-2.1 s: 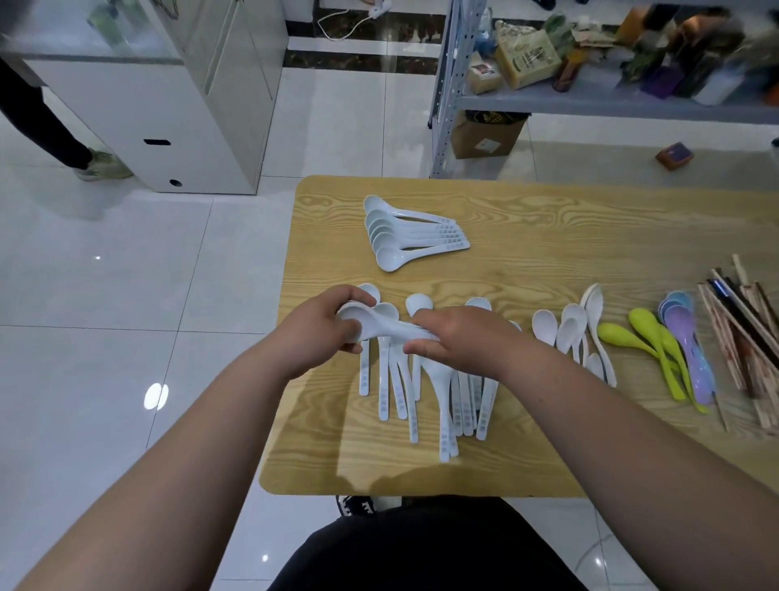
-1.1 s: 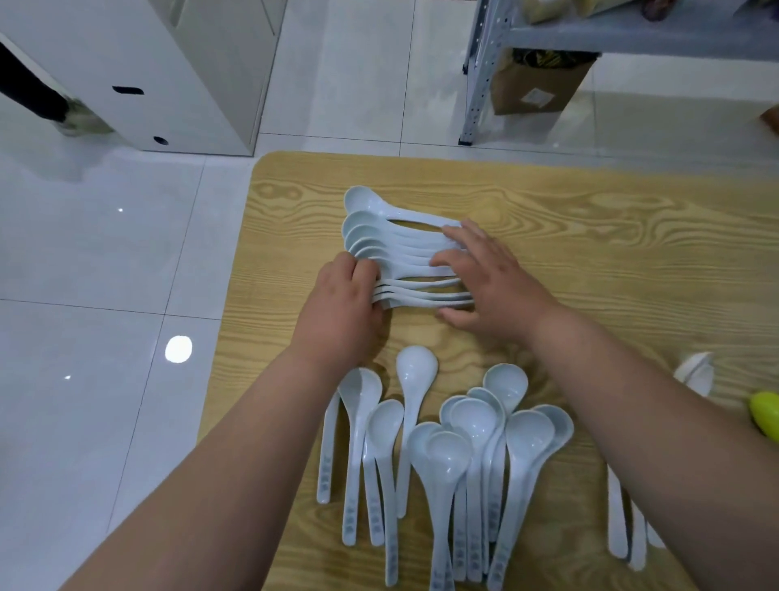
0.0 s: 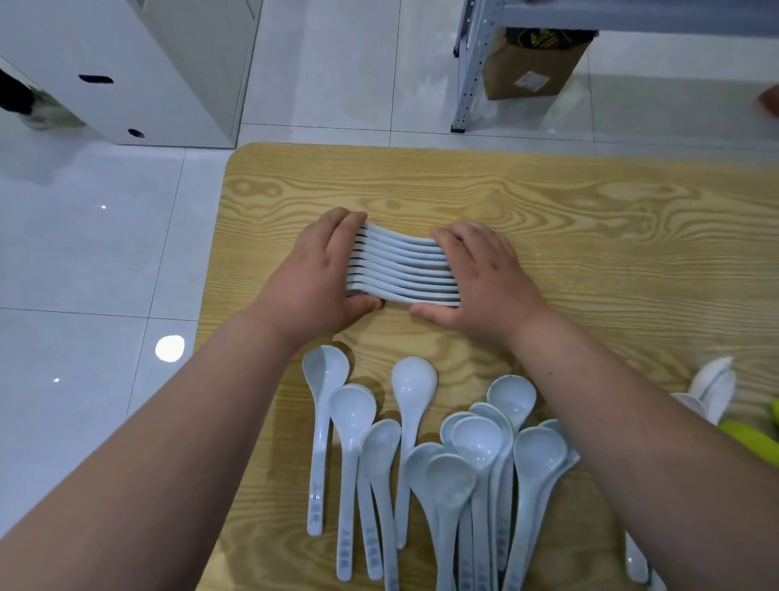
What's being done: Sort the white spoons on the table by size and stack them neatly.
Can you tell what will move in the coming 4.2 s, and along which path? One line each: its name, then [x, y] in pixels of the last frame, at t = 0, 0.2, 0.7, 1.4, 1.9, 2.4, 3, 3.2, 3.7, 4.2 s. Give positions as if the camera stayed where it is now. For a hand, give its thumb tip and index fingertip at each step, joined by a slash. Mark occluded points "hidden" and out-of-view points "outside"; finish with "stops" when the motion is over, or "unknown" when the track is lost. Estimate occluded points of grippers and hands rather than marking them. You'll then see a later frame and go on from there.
row of nested white spoons: [402, 266] [401, 266] [399, 262] [386, 255] stops
white patterned soup spoon: [321, 420] [321, 420] [321, 420] [321, 420] [328, 405] [282, 444] outside [261, 552] [266, 551] [289, 559]
white patterned soup spoon: [381, 494] [381, 494] [381, 494] [381, 494] [381, 494] [385, 520] outside [237, 590] outside outside
white patterned soup spoon: [349, 465] [349, 465] [349, 465] [349, 465] [349, 465] [349, 465] [349, 465] [352, 446] [370, 491] [286, 564]
white patterned soup spoon: [364, 500] [364, 500] [364, 500] [364, 500] [364, 500] [364, 500] [364, 500] [358, 500] [343, 503] [348, 509]
left hand: [379, 304]/[357, 213] [390, 311]/[358, 214] [387, 303]/[355, 213] [332, 307]/[334, 268] [334, 366]/[319, 344] [247, 411]/[245, 407] [224, 508]/[262, 483] [183, 501]/[215, 478] [179, 511]/[207, 493] [235, 540]/[229, 499]
right hand: [413, 304]/[435, 232] [410, 302]/[432, 233] [407, 303]/[423, 217] [417, 305]/[420, 219] [394, 355]/[398, 311] [379, 448]/[379, 441] [299, 504]/[301, 468] [321, 515]/[351, 463] [374, 546]/[367, 501] outside

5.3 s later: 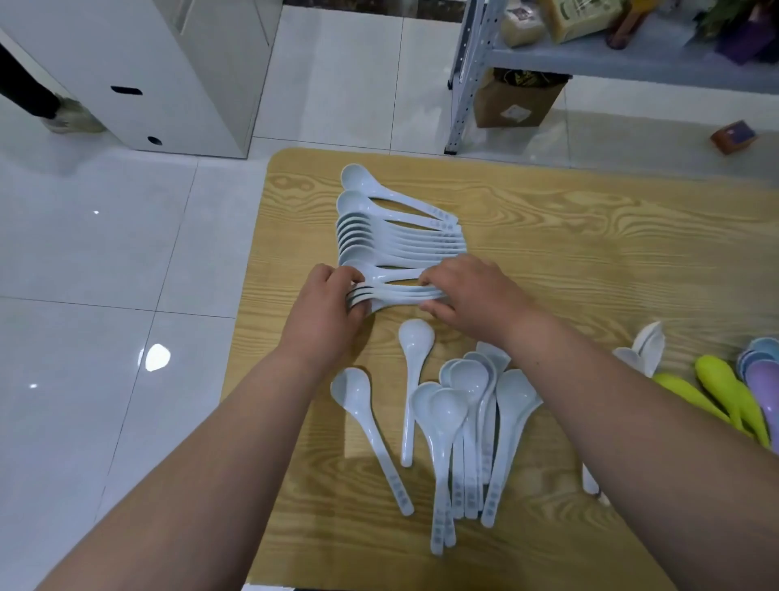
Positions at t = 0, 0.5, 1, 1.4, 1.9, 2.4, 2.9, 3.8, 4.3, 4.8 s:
row of nested white spoons: [396, 234] [393, 245] [405, 249] [404, 256] [395, 258] [399, 258] [398, 264] [408, 258] [394, 262] [394, 262]
white patterned soup spoon: [371, 429] [371, 429] [371, 429] [371, 429] [371, 429] [371, 429] [371, 429] [371, 429] [374, 435] [364, 476]
left hand: [366, 303]/[359, 278] [370, 289]/[360, 229] [394, 287]/[385, 238] [387, 289]/[384, 245] [387, 298]/[356, 208] [388, 297]/[366, 213] [393, 302]/[365, 220] [401, 287]/[384, 231] [359, 375]/[350, 344] [329, 418]/[348, 411]
right hand: [423, 299]/[422, 275] [418, 296]/[415, 276] [421, 211]/[420, 190] [425, 233]/[416, 228] [407, 303]/[418, 225] [414, 299]/[424, 226] [413, 306]/[422, 231] [420, 277]/[432, 220] [455, 351]/[457, 323] [437, 470]/[445, 432]

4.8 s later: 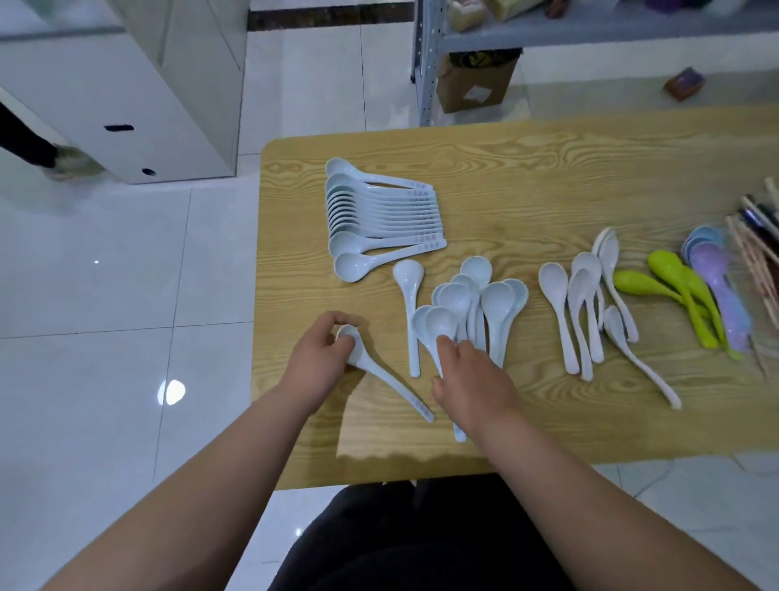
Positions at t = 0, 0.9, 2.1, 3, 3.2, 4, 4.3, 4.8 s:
white patterned soup spoon: [380, 372] [372, 401] [395, 182] hidden hidden hidden hidden hidden
pair of white soup spoons: [439, 344] [378, 392] [395, 176] hidden hidden hidden hidden hidden
left hand: [345, 336]/[359, 327] [341, 314]/[357, 323] [353, 248]/[337, 219] [376, 241]/[374, 242] [377, 245]/[371, 222] [381, 252]/[355, 201] [383, 256]/[361, 205] [388, 258]/[372, 209]
right hand: [442, 372]/[444, 344] [382, 406]/[365, 374] [409, 188]/[407, 185] [390, 185]/[388, 180] [393, 185]/[384, 176] [394, 198]/[394, 175] [393, 205]/[403, 172] [403, 205]/[410, 167]

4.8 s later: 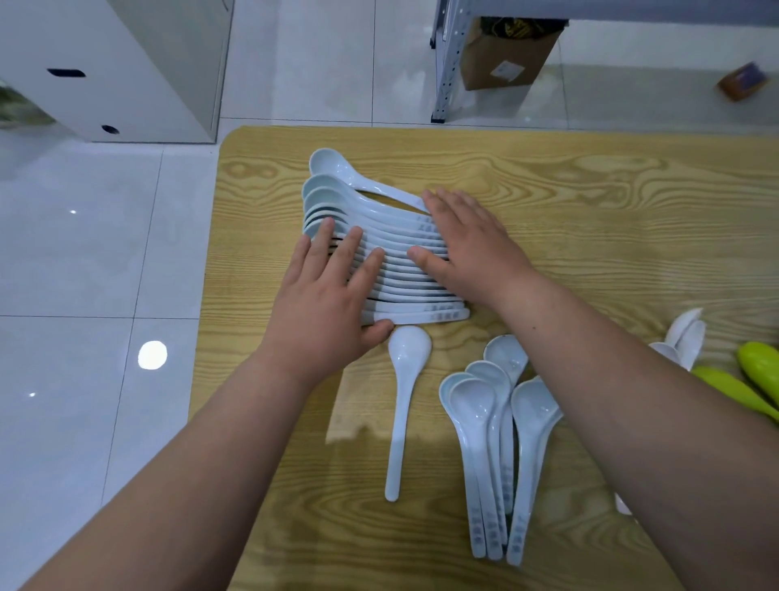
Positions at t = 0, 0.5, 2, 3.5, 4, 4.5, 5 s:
plain white soup spoon: [402, 402] [402, 412] [429, 474] [364, 340] [368, 344] [373, 356] [379, 356]
few nested white soup spoons: [478, 453] [480, 456] [442, 484] [370, 327] [374, 327] [375, 325] hidden
left hand: [387, 323]/[368, 250] [417, 401]/[408, 366] [425, 449]/[414, 429] [331, 338]/[298, 323] [328, 340]/[295, 320] [323, 367]/[282, 335] [464, 433]/[449, 379]
right hand: [413, 247]/[429, 190] [486, 389]/[495, 350] [452, 516]/[431, 456] [428, 336]/[420, 316] [423, 344]/[416, 323] [433, 372]/[427, 335] [563, 506]/[567, 464]

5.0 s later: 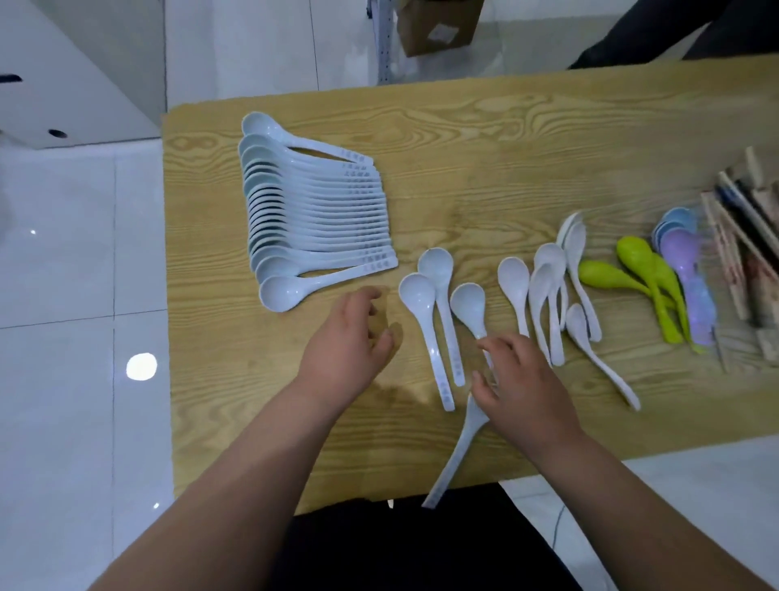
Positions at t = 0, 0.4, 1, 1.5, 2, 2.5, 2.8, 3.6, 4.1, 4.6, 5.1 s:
white patterned soup spoon: [428, 331] [444, 340] [444, 341] [430, 382] [406, 455] [353, 567] outside [361, 496] [353, 375] [314, 333] hidden
white patterned soup spoon: [444, 307] [444, 307] [430, 325] [408, 356] [386, 416] [365, 488] [312, 533] [363, 423] [353, 354] [330, 327] hidden
white patterned soup spoon: [480, 331] [476, 331] [454, 318] [404, 343] [381, 400] [372, 461] [329, 491] [364, 398] [354, 344] [333, 320] hidden
white patterned soup spoon: [461, 446] [461, 446] [461, 446] [461, 446] [471, 448] [428, 413] [334, 495] [364, 391] [354, 337] [334, 314] hidden
left hand: [391, 328]/[377, 290] [418, 280]/[438, 232] [400, 278]/[387, 288] [376, 304]/[386, 292] [344, 355]/[336, 341] [327, 391]/[326, 393] [279, 437]/[281, 402] [328, 393]/[342, 365] [313, 353]/[316, 328] [300, 340]/[285, 307] [320, 300]/[306, 241]
right hand: [479, 378]/[481, 346] [484, 347]/[477, 313] [461, 335]/[450, 309] [430, 359]/[411, 339] [472, 412]/[500, 366] [390, 425]/[396, 363] [275, 472]/[290, 437] [407, 436]/[399, 427] [379, 367]/[373, 325] [358, 335]/[356, 304] [344, 295]/[347, 272]

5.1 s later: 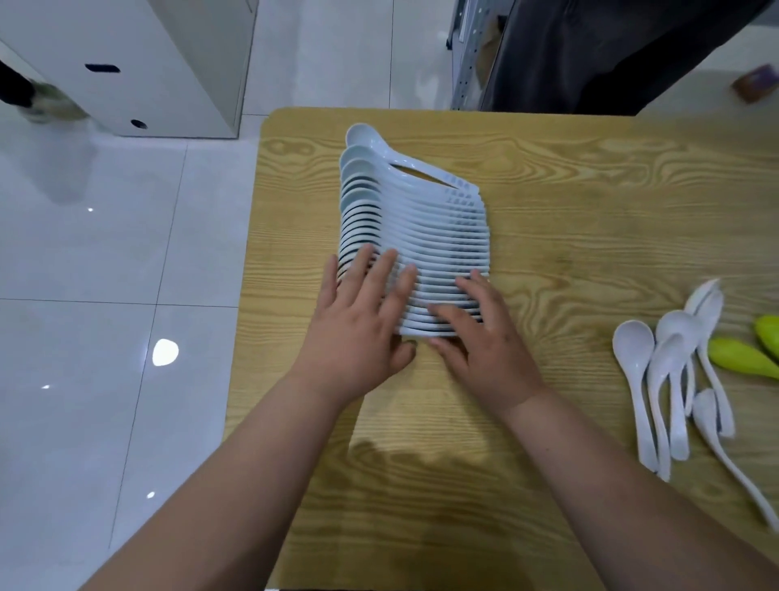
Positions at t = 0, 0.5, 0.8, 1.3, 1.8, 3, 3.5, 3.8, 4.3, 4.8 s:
row of nested white spoons: [411, 244] [411, 240] [414, 254] [409, 282] [406, 287] [400, 281] stops
left hand: [407, 337]/[402, 269] [418, 332]/[425, 264] [417, 339]/[424, 271] [420, 363]/[417, 297] [426, 380]/[410, 306] [421, 370]/[414, 290] [429, 366]/[414, 287] [423, 339]/[404, 282] [424, 390]/[422, 343] [616, 425]/[603, 364]
right hand: [432, 333]/[437, 308] [425, 176]/[425, 145] [430, 197]/[410, 192] [356, 215]/[364, 195] [376, 228]/[362, 191] [413, 243]/[417, 200] [421, 243]/[432, 194] [435, 240]/[447, 189] [506, 391]/[499, 356] [712, 469]/[717, 410]

